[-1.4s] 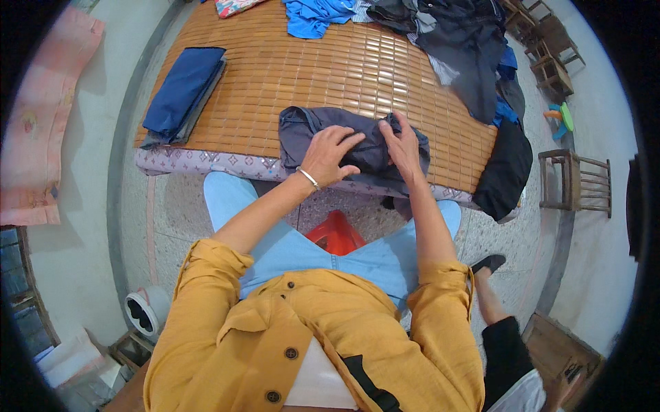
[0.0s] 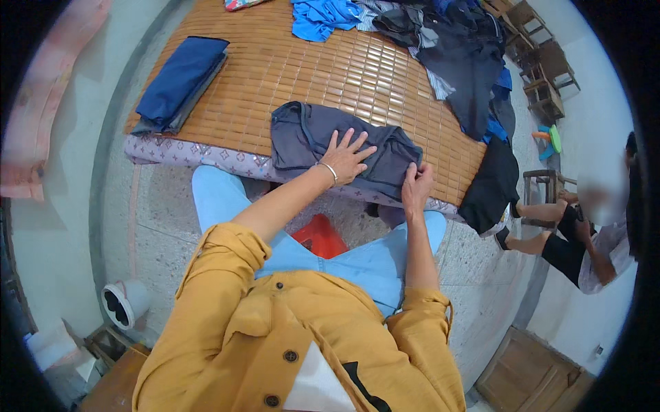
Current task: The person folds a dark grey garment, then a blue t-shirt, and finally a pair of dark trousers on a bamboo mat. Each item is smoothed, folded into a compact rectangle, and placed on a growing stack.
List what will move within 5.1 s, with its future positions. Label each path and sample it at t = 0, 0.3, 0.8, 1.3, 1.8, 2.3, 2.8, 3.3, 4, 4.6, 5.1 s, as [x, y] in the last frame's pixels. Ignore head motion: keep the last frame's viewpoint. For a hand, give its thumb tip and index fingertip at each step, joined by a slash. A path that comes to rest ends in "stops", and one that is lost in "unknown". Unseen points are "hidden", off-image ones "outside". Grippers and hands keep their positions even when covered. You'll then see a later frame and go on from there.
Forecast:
dark grey garment: [345, 146] [332, 142] [325, 137] [325, 137] [321, 129] [317, 139] [323, 131] [322, 130] [315, 148] [311, 138] [307, 136]
left hand: [364, 165]/[369, 143] [358, 143]/[360, 133] [358, 176]/[358, 145] [325, 163]/[334, 160] [290, 169]/[307, 164] [298, 175]/[297, 154] [312, 141]/[285, 105] [314, 153]/[305, 116] [295, 192]/[310, 174] [283, 110]/[291, 116] [294, 141]/[272, 115]
right hand: [410, 163]/[416, 169] [392, 147]/[397, 148] [358, 144]/[361, 127] [365, 158]/[370, 138] [356, 181]/[361, 165] [367, 185]/[356, 173] [349, 142]/[354, 137] [343, 149]/[359, 125] [331, 211]/[324, 166] [339, 137]/[341, 138] [325, 132]/[338, 110]

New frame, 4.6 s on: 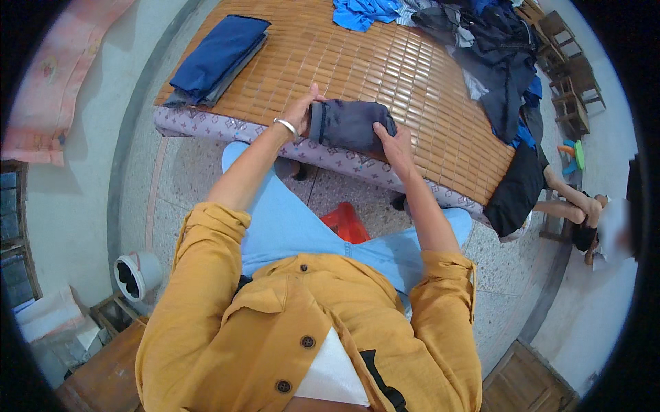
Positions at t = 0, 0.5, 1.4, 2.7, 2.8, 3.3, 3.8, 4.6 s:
dark grey garment: [351, 124] [348, 122] [348, 132] outside [239, 2] [224, 43] stops
blue t-shirt with white lettering: [364, 12] [364, 12] [364, 12] [364, 12] [364, 12] [364, 12] [364, 12] outside
left hand: [323, 95]/[330, 101] [331, 126]/[312, 99] [332, 145]/[317, 129] [240, 7]/[242, 4] [216, 18]/[216, 15] [236, 61]/[214, 42] [305, 98]/[302, 76] unknown
right hand: [376, 126]/[378, 128] [364, 120]/[378, 100] [345, 154]/[345, 128] [403, 132]/[409, 118] [402, 132]/[408, 118] [398, 134]/[406, 119] [376, 100]/[388, 82] [362, 44]/[363, 42]

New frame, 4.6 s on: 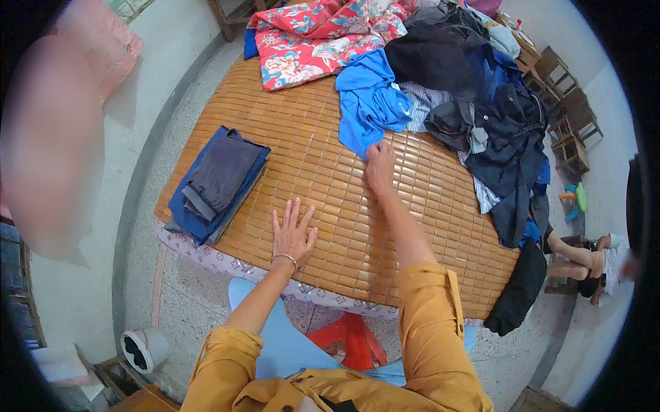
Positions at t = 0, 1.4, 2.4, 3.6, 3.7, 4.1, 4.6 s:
blue t-shirt with white lettering: [369, 101] [360, 303] [467, 280] [369, 267] [369, 267] [381, 304] [393, 312]
right hand: [369, 156]/[370, 154] [396, 315]/[393, 308] [491, 333]/[509, 320] [427, 256]/[428, 245] [429, 255]/[428, 247] [487, 283]/[486, 281] [494, 292]/[496, 281]

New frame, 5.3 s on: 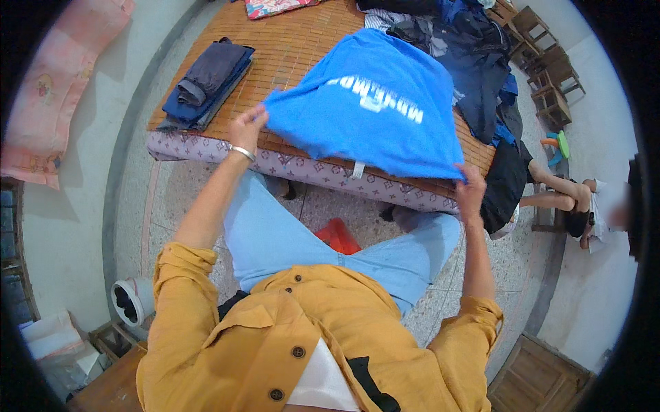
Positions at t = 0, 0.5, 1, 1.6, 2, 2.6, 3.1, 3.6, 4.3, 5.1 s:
blue t-shirt with white lettering: [373, 108] [357, 139] [393, 85] [403, 84] [384, 106] [356, 104] [348, 105] [355, 110] [346, 119] [345, 127]
left hand: [267, 112]/[263, 105] [246, 158]/[253, 154] [239, 34]/[242, 36] [257, 38]/[263, 41] [321, 168]/[324, 185] [261, 145]/[263, 145] [255, 152]/[248, 141] [243, 143]/[241, 138] [223, 131]/[222, 134] [392, 210]/[401, 197]
right hand: [463, 179]/[459, 165] [446, 217]/[442, 208] [529, 107]/[527, 100] [452, 168]/[455, 154] [359, 191]/[366, 186] [422, 154]/[424, 152] [442, 157]/[452, 161] [468, 171]/[468, 173] [457, 192]/[456, 194] [430, 202]/[434, 194]

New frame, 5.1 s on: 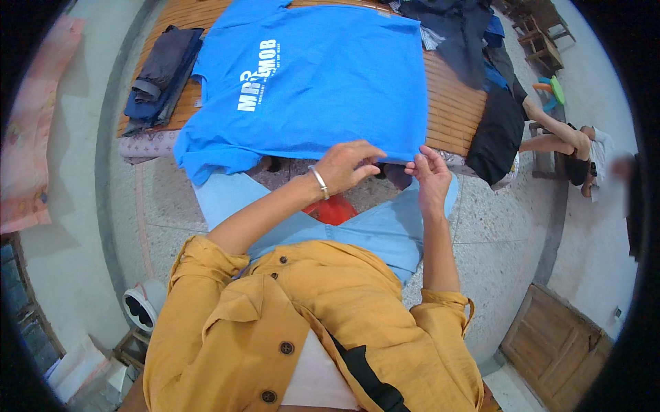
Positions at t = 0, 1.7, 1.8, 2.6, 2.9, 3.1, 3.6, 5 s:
blue t-shirt with white lettering: [307, 88] [310, 82] [310, 81] [300, 91] [290, 100] [279, 95] [272, 81] [317, 131]
left hand: [374, 171]/[381, 155] [370, 170]/[375, 160] [367, 170]/[374, 161] [148, 225]/[150, 190] [86, 208]/[84, 203] [74, 197]/[68, 198] [58, 105]/[62, 95] [325, 96]/[323, 95]
right hand: [418, 156]/[422, 147] [383, 169]/[390, 159] [382, 170]/[389, 159] [412, 115]/[409, 103] [419, 130]/[415, 120] [409, 136]/[405, 125] [403, 144]/[403, 139] [336, 87]/[333, 76]

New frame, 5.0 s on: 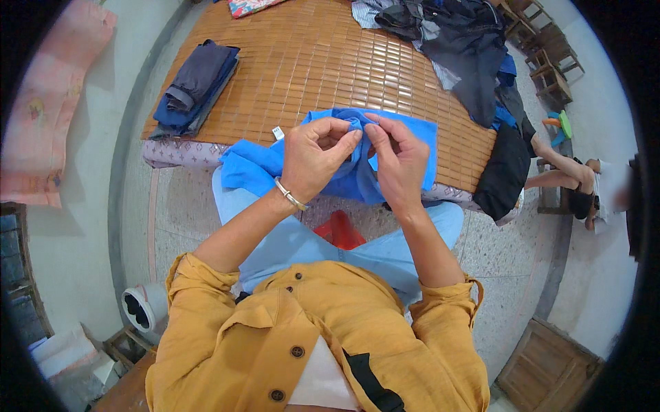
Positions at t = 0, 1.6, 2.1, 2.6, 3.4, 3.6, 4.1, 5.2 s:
blue t-shirt with white lettering: [349, 165] [336, 120] [304, 84] [260, 100] [301, 75] [330, 63] [400, 84] [366, 115]
left hand: [358, 135]/[356, 133] outside unknown
right hand: [369, 128]/[366, 117] [375, 139]/[380, 123] [327, 145]/[318, 129] [292, 164]/[302, 155] [499, 105]/[507, 112] [505, 74]/[510, 72] [472, 148]/[469, 140] [287, 169]/[280, 152]

